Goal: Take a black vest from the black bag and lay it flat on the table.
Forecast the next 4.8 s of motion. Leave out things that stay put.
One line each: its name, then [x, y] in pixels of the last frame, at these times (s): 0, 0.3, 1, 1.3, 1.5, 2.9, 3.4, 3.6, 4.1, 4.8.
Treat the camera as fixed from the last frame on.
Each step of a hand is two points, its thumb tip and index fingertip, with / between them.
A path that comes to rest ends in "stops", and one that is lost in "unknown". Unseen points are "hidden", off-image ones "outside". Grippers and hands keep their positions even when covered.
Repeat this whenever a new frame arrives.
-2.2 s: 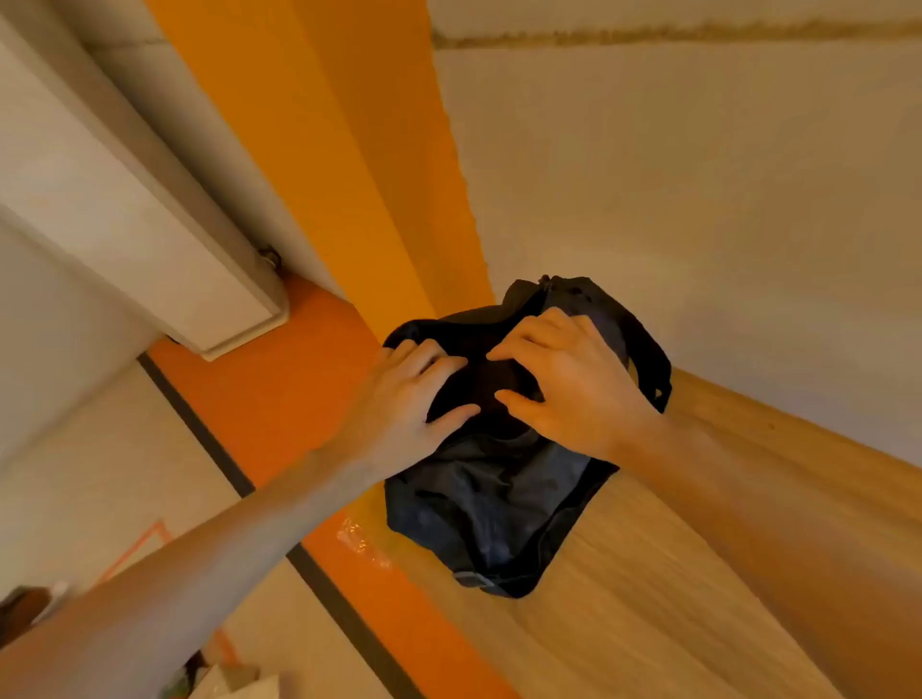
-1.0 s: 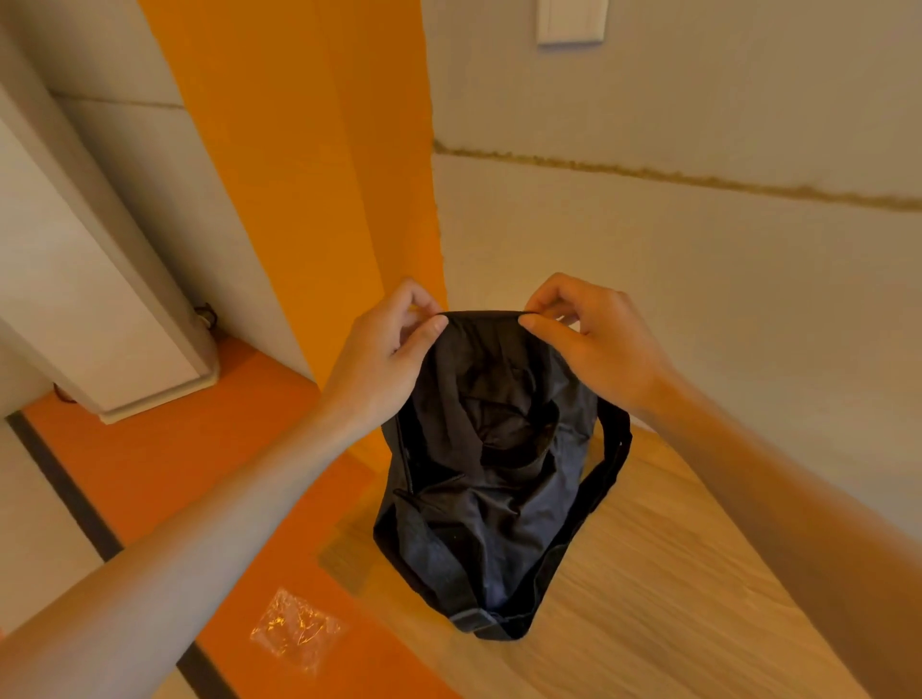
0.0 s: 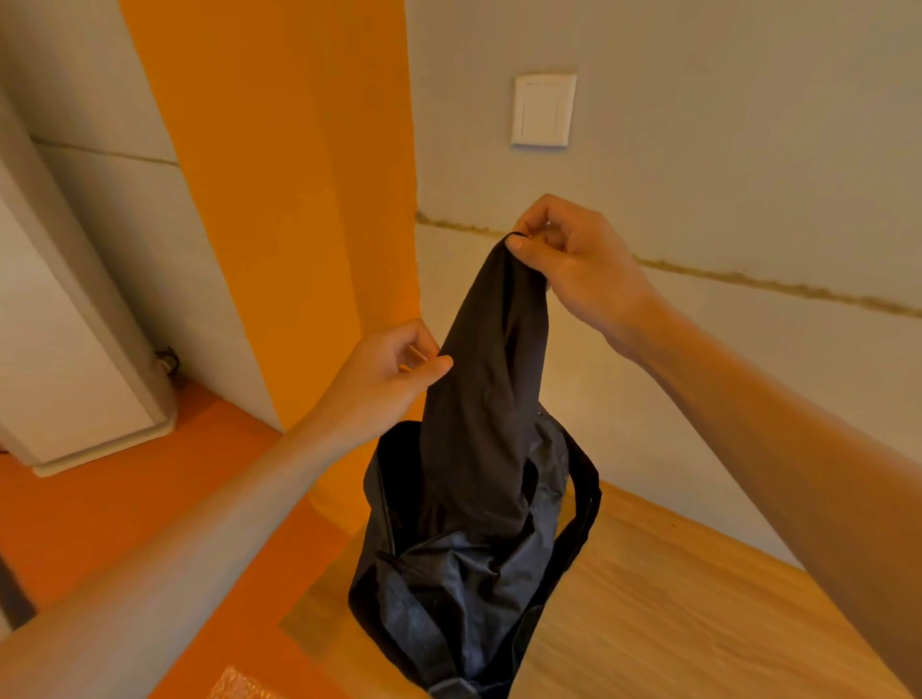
black vest: [483, 396] [469, 381] [477, 383] [493, 340] [496, 350] [633, 357] [631, 293] [641, 266] [842, 196] outside
left hand: [450, 353]/[435, 370] [418, 252]/[409, 262] [463, 288]/[477, 265] [483, 125]/[488, 120] [540, 105]/[541, 119] [637, 321]/[632, 315] [547, 181]/[559, 185] [509, 151]/[513, 151] outside outside
right hand: [515, 238]/[513, 249] [534, 262]/[529, 278] [494, 190]/[494, 209] [523, 130]/[524, 114] [522, 107]/[533, 106] outside outside outside outside outside

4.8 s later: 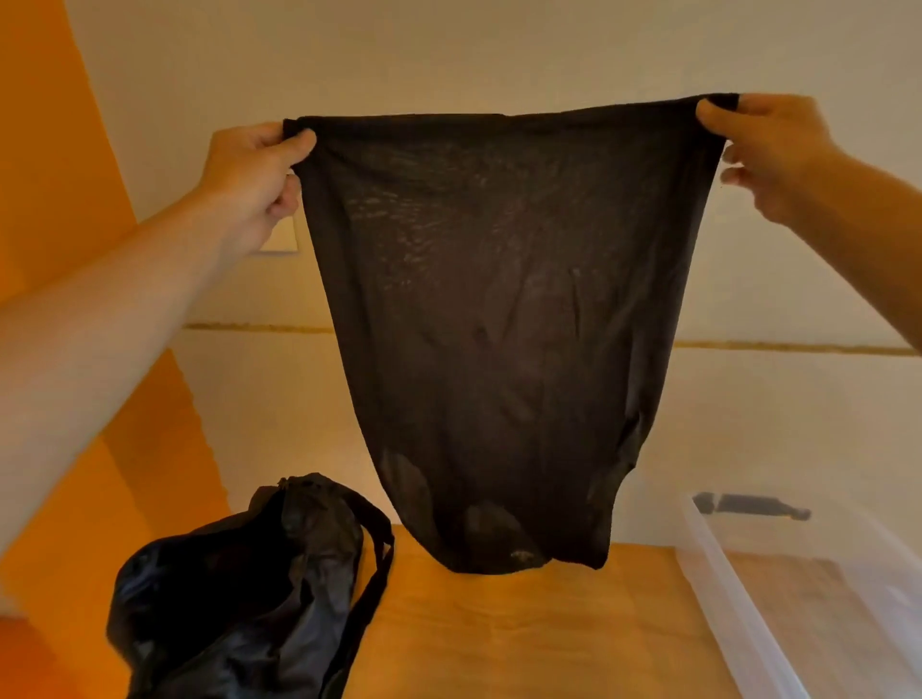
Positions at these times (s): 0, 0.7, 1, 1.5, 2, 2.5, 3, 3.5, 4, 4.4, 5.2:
black vest: [504, 331] [504, 385] [481, 395] [478, 394] [480, 391] [503, 389] [498, 409] [498, 405] [502, 352] [512, 339] outside
left hand: [308, 140]/[319, 141] [424, 153]/[440, 150] [497, 162]/[513, 168] [468, 161]/[483, 155] [462, 312]/[475, 303] [504, 349]/[484, 320] [421, 362]/[423, 375] [363, 325]/[362, 331] [381, 205]/[385, 198] [360, 216]/[368, 201] outside
right hand: [703, 96]/[699, 100] [600, 208]/[608, 222] [523, 144]/[515, 139] [468, 177]/[478, 190] [489, 149]/[509, 162] [501, 151]/[529, 154] [573, 155]/[574, 148] [636, 210]/[630, 202] [649, 193]/[652, 194] [706, 184]/[729, 206] outside

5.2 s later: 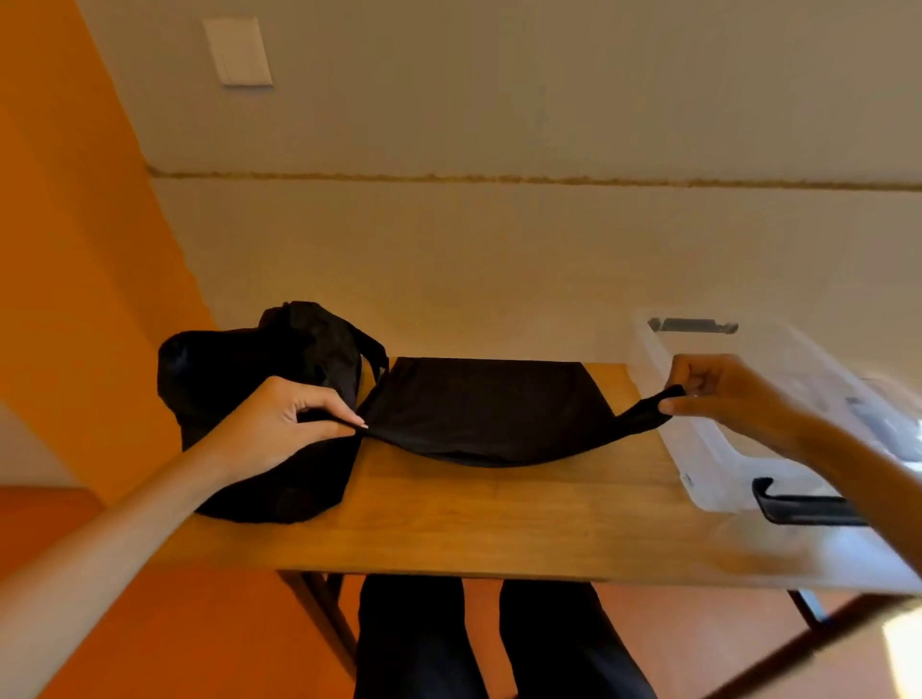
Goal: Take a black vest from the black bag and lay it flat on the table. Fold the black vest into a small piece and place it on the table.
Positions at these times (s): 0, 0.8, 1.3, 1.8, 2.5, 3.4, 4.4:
black vest: [497, 414] [498, 475] [496, 515] [491, 487] [492, 493] [490, 498] [501, 505]
left hand: [351, 434]/[365, 426] [372, 526]/[387, 524] [360, 641]/[375, 628] [449, 478]/[445, 435] [454, 438]/[443, 399] [463, 402]/[447, 370] [438, 342]/[437, 336]
right hand: [662, 411]/[672, 409] [663, 542]/[662, 538] [670, 598]/[658, 593] [535, 468]/[544, 428] [528, 417]/[545, 388] [520, 398]/[542, 374] [542, 346]/[549, 353]

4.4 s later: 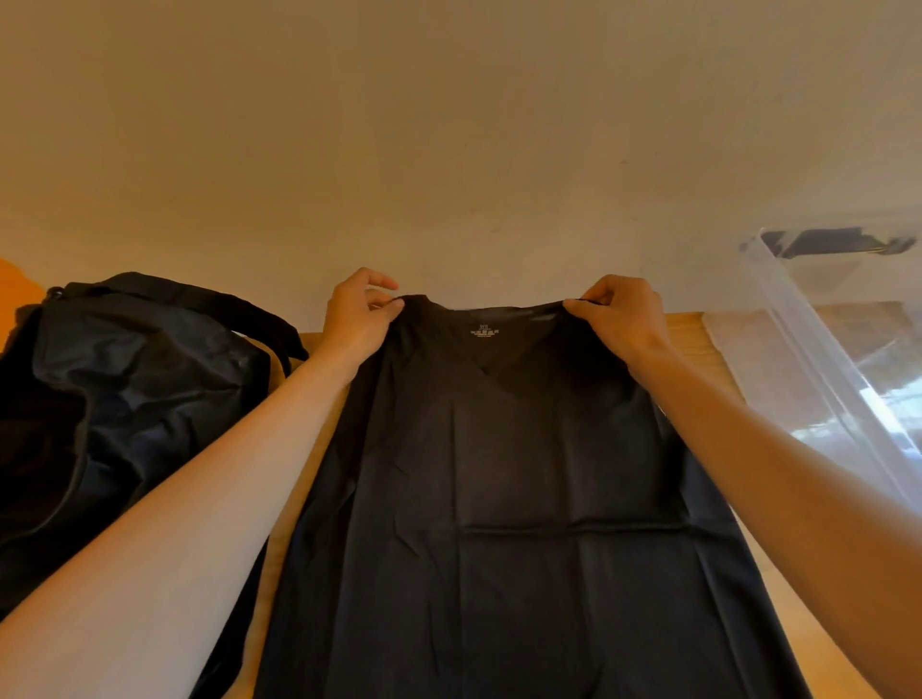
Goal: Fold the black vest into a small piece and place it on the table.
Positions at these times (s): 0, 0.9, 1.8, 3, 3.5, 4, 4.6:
black vest: [511, 526] [514, 526] [508, 521] [500, 555] [500, 555] [516, 624] [526, 697]
left hand: [396, 300]/[394, 289] [386, 314]/[386, 306] [399, 313]/[389, 340] [408, 606]/[382, 508] outside outside outside
right hand: [569, 296]/[580, 306] [556, 282]/[576, 306] [531, 315]/[530, 316] [617, 533]/[620, 449] outside outside outside

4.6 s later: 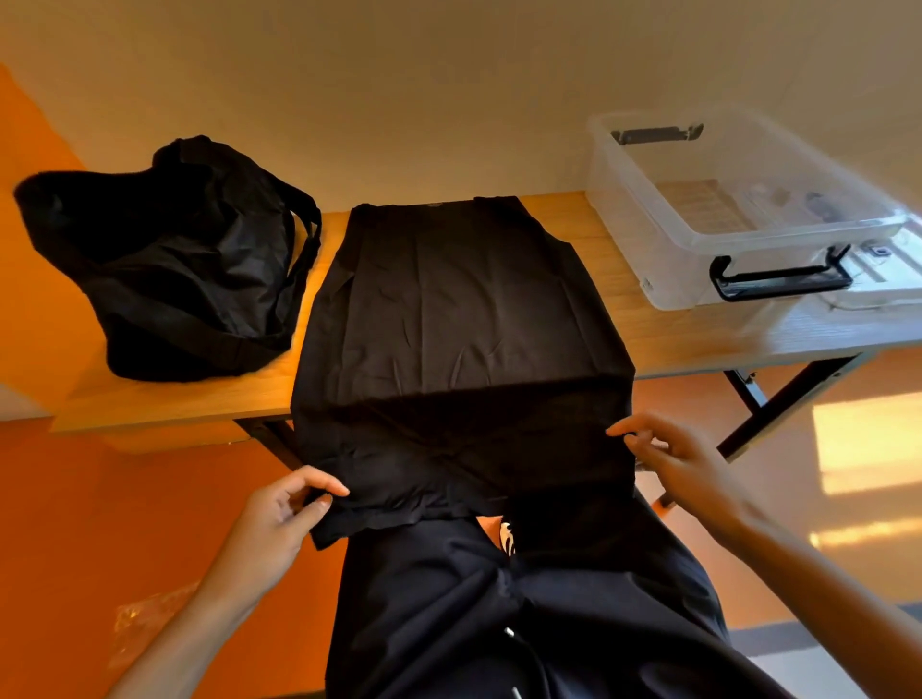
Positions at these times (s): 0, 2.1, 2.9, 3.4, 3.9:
black vest: [461, 360] hidden hidden [460, 334] [457, 302]

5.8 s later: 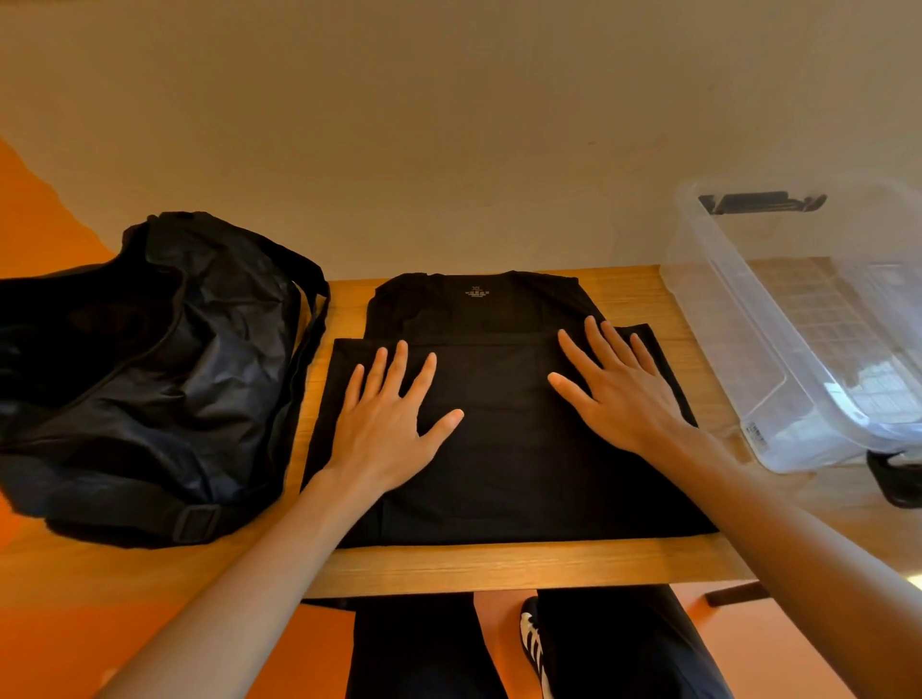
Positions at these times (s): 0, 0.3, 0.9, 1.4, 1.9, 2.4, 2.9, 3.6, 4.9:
black vest: [497, 418] [497, 418] [497, 418] [497, 418] [497, 418] [509, 407] [514, 395] [502, 404] [482, 394]
left hand: [457, 408]/[429, 351] [413, 411]/[388, 353] [463, 482]/[435, 403] [425, 513]/[393, 426] [466, 373]/[442, 319] [491, 270]/[501, 257] [520, 266]/[520, 272] [421, 284]/[400, 256] [401, 266]/[398, 274]
right hand: [555, 373]/[565, 326] [593, 376]/[609, 330] [561, 450]/[572, 385] [611, 486]/[616, 413] [557, 286]/[562, 260] [550, 260]/[548, 257] [568, 270]/[568, 273] [555, 277]/[563, 280] [419, 270]/[428, 265]

